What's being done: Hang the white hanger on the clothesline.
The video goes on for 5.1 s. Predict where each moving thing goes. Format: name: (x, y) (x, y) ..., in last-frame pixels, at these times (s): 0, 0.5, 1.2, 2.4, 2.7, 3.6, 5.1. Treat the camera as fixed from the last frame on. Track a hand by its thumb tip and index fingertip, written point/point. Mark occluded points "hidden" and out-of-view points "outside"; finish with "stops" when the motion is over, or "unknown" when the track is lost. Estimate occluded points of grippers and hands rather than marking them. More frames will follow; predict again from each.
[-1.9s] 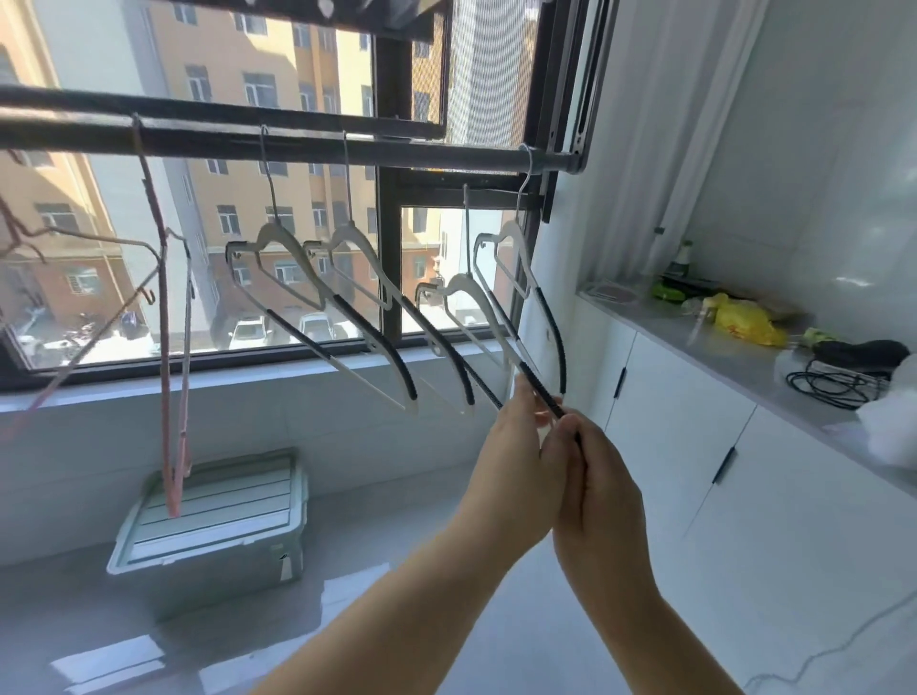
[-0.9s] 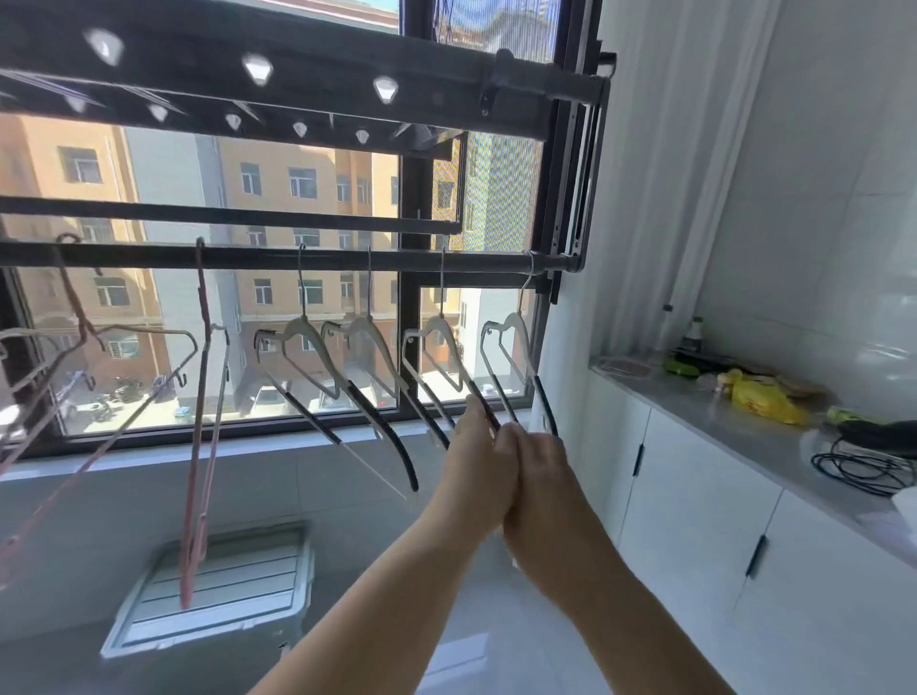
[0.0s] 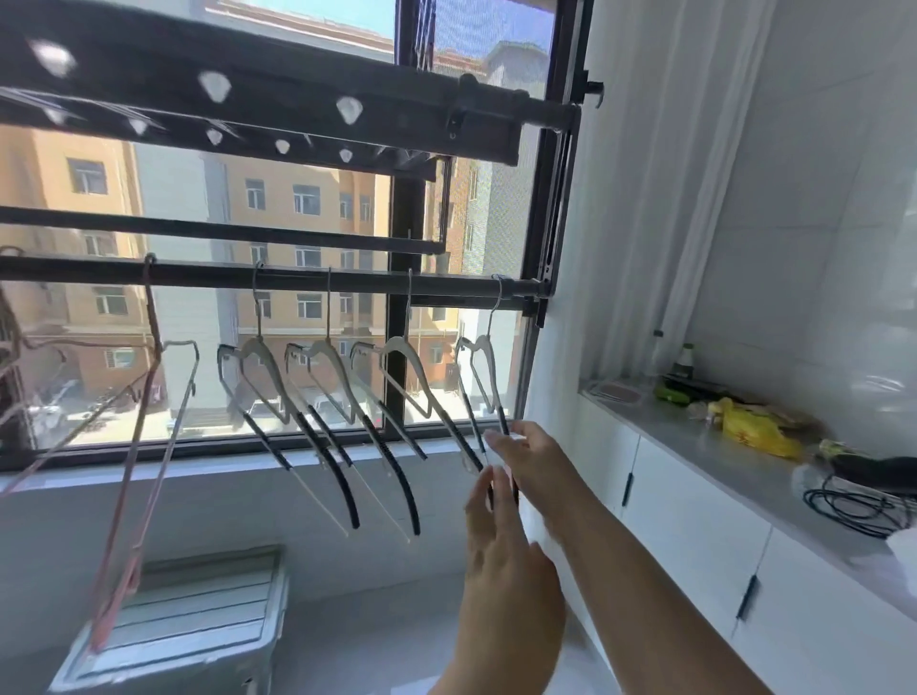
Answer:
white hanger with black pads: (420, 401) (424, 402) (415, 406) (436, 404) (433, 402) (439, 415) (439, 415)
white hanger with black pads: (486, 384) (510, 383) (493, 403) stops
white hanger with black pads: (344, 413) (344, 413) (344, 413) (344, 413) (344, 413) (322, 413) (360, 415)
left hand: (526, 538)/(492, 456) (541, 524)/(494, 450) (491, 521)/(475, 485) (476, 524)/(475, 477) (490, 559)/(472, 491) (376, 584)/(366, 521) (364, 539)/(336, 474)
right hand: (484, 428)/(496, 422) (530, 421)/(515, 427) (444, 439)/(438, 416) (457, 432)/(446, 404) (456, 433)/(445, 412) (337, 451)/(311, 448) (304, 436)/(297, 429)

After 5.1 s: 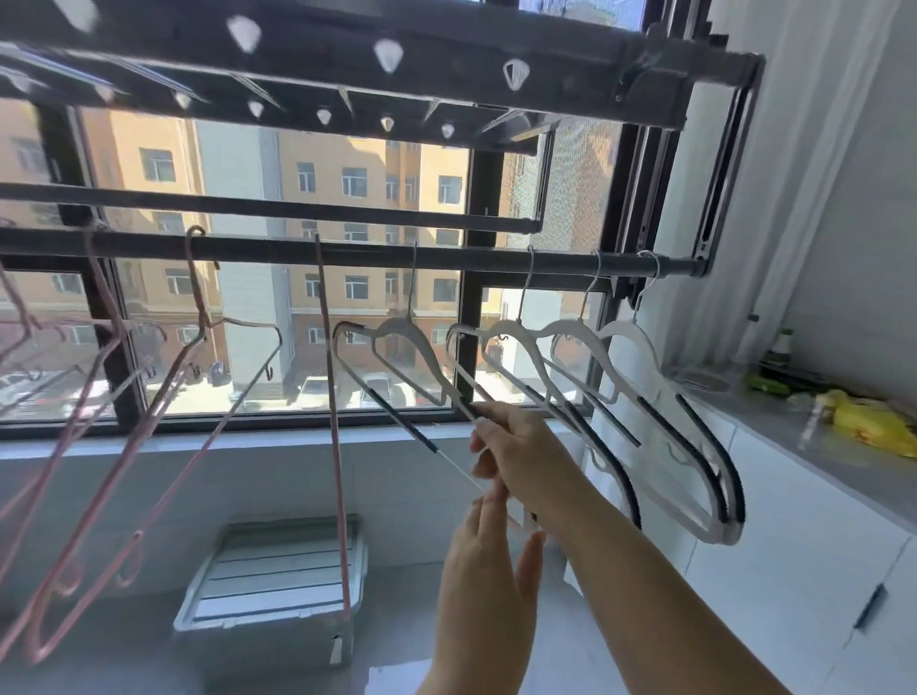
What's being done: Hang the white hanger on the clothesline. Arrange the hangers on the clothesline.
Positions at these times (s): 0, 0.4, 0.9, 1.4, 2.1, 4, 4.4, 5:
white hanger with black pads: (418, 394) (455, 383) (469, 394) (490, 397) stops
pink wire hanger: (335, 416) (335, 416) (335, 416) (328, 426) (385, 421) (387, 430) stops
pink wire hanger: (179, 423) (179, 423) (179, 423) (179, 423) (179, 423) (239, 420) (242, 423) (216, 426)
left hand: (551, 526)/(515, 458) (557, 537)/(541, 469) (339, 472)/(339, 406) (359, 584)/(348, 495) (448, 568)/(429, 494) unknown
right hand: (475, 418)/(459, 410) (497, 419)/(479, 405) (479, 409)/(492, 366) (318, 443)/(307, 428) (390, 434)/(368, 415) (223, 474)/(187, 465) (231, 484)/(203, 457) (208, 478)/(252, 425)

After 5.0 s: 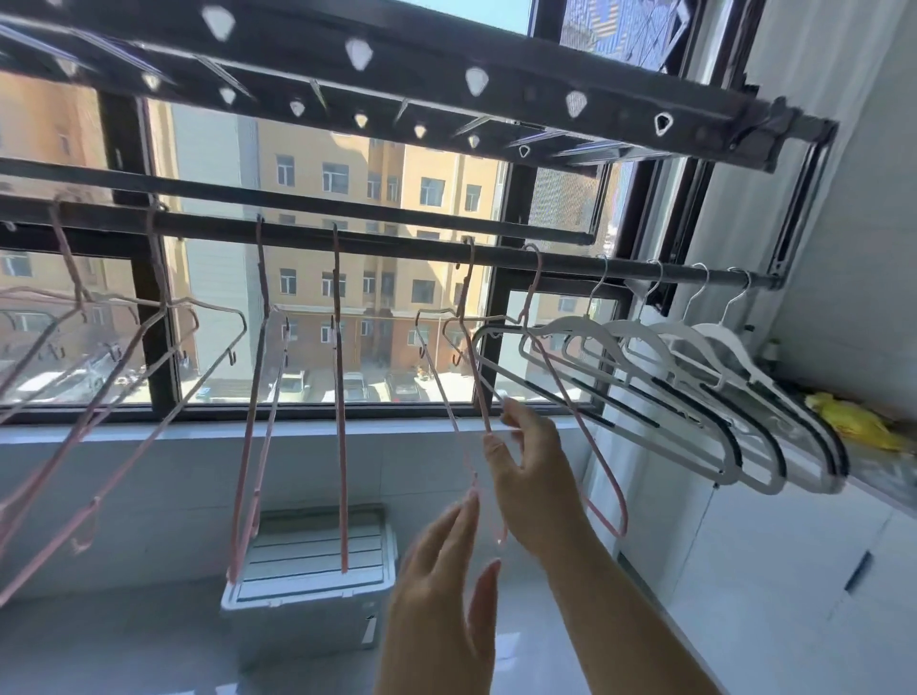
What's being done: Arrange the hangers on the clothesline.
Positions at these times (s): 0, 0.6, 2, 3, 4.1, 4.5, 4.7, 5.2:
pink wire hanger: (340, 398) (332, 396) (390, 405) stops
pink wire hanger: (262, 401) (262, 401) (262, 401) (269, 408) (317, 402) (309, 396) stops
pink wire hanger: (143, 401) (143, 401) (143, 401) (143, 401) (143, 401) (143, 401) (146, 405) (193, 394)
left hand: (477, 504)/(450, 442) (361, 557)/(340, 492) (287, 533)/(258, 482) (247, 548)/(223, 485) (118, 518)/(85, 460) (50, 551)/(24, 491) (67, 559)/(56, 500) (176, 564)/(188, 497)
right hand: (488, 424)/(498, 389) (327, 458)/(317, 443) (380, 433)/(408, 379) (234, 480)/(249, 424) (292, 481)/(299, 424) (244, 448)/(305, 390) (93, 477)/(151, 408) (171, 461)/(128, 445)

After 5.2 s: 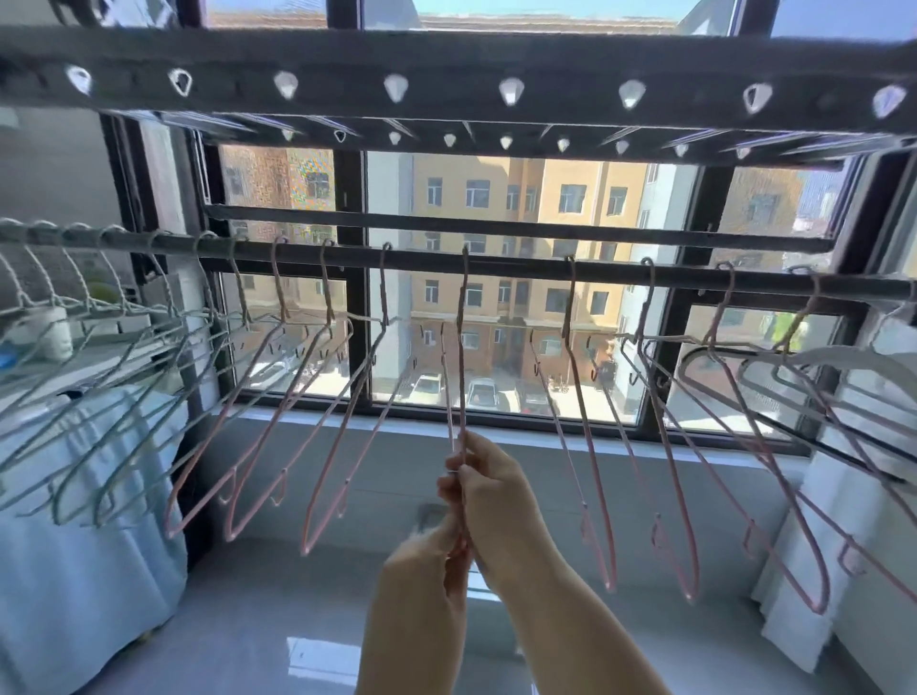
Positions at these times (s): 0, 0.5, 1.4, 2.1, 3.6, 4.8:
pink wire hanger: (456, 408) (516, 410) (497, 419) stops
pink wire hanger: (361, 408) (361, 408) (375, 387) (409, 386) (415, 414) (415, 414)
pink wire hanger: (298, 401) (298, 401) (298, 401) (298, 401) (286, 395) (355, 395)
left hand: (476, 563)/(483, 505) (537, 564)/(542, 495) (324, 518)/(324, 458) (360, 548)/(371, 496) (258, 549)/(240, 482) (340, 561)/(330, 523)
right hand: (464, 471)/(441, 454) (519, 475)/(505, 450) (327, 451)/(332, 438) (384, 441)/(371, 419) (242, 442)/(263, 417) (347, 447)/(336, 420)

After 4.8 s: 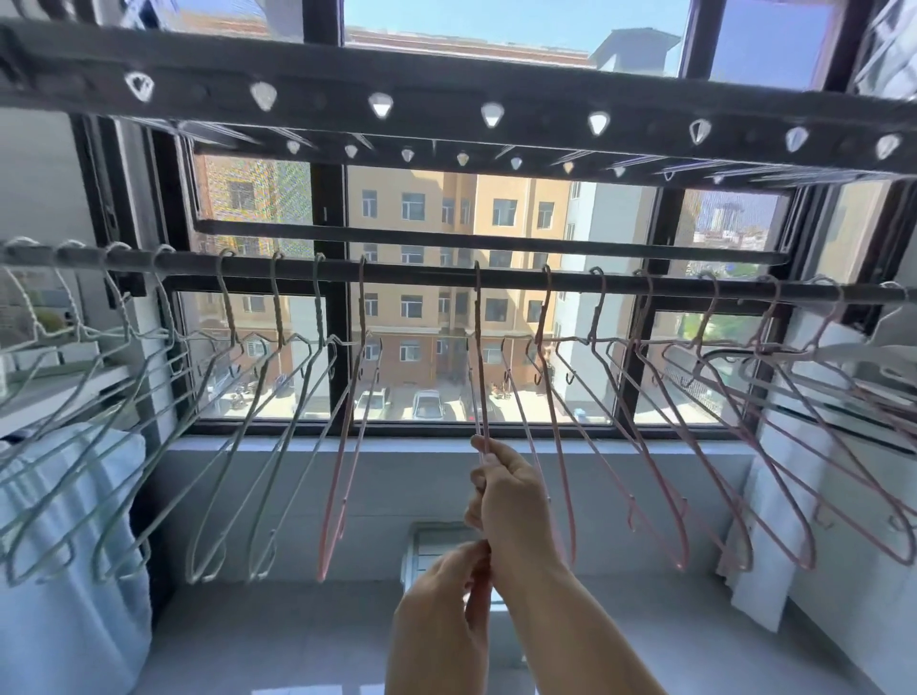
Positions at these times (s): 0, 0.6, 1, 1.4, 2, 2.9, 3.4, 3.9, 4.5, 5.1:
pink wire hanger: (479, 413) (455, 388) (466, 427) stops
pink wire hanger: (351, 427) (351, 427) (353, 414) (378, 414) (406, 415) (408, 427) stops
green wire hanger: (301, 423) (301, 423) (301, 423) (301, 423) (301, 423) (301, 423) (318, 416) (346, 407) (342, 412) (343, 424)
left hand: (500, 580)/(504, 541) (351, 569)/(320, 498) (343, 598)/(342, 537) (366, 589)/(378, 538) (400, 582)/(406, 538) (264, 590)/(253, 525) (298, 579)/(312, 546) (327, 597)/(344, 564) (349, 582)/(358, 527) (218, 578)/(203, 517)
right hand: (483, 465)/(462, 439) (397, 463)/(416, 392) (322, 479)/(341, 450) (375, 467)/(370, 436) (404, 470)/(399, 439) (258, 462)/(292, 415) (307, 475)/(297, 438) (328, 478)/(327, 437) (312, 483)/(342, 445) (196, 486)/(223, 440)

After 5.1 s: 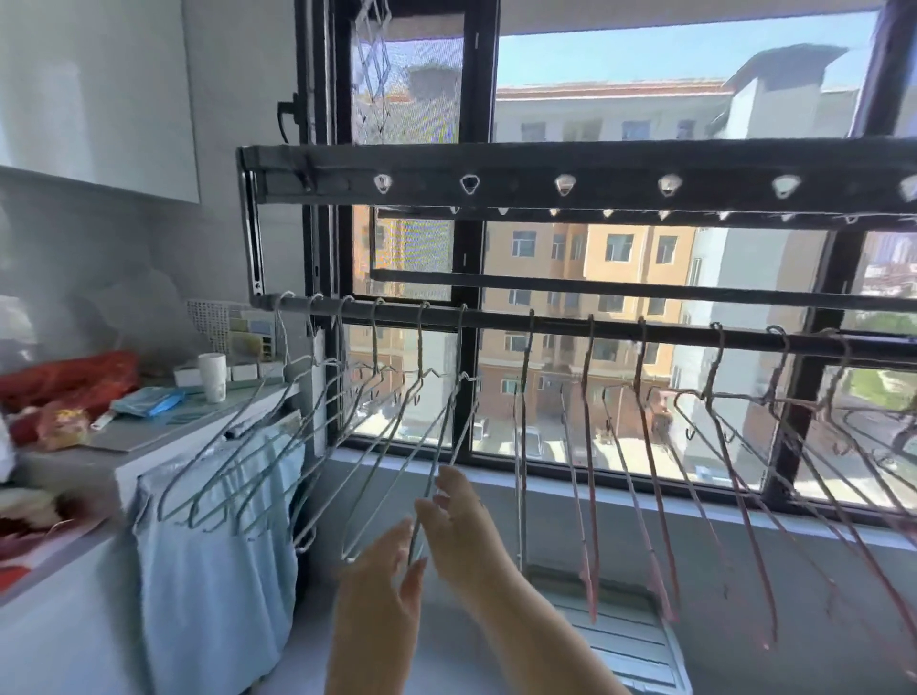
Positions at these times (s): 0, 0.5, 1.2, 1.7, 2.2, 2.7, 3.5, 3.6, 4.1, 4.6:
green wire hanger: (444, 444) (452, 439) (461, 452) (445, 454) (434, 450) (428, 447) (404, 443) stops
left hand: (424, 578)/(416, 523) (435, 563)/(437, 524) (450, 563)/(446, 523) (434, 559)/(431, 517) (420, 555)/(420, 516) (416, 553)/(414, 517) (351, 540)/(351, 498) (350, 548)/(348, 499) (347, 534)/(356, 514) (366, 527)/(376, 513)
right hand: (418, 497)/(430, 461) (433, 498)/(434, 477) (449, 493)/(454, 467) (434, 493)/(439, 466) (425, 490)/(435, 461) (421, 489)/(430, 461) (362, 472)/(387, 450) (365, 471)/(397, 444) (362, 484)/(348, 471) (379, 473)/(361, 464)

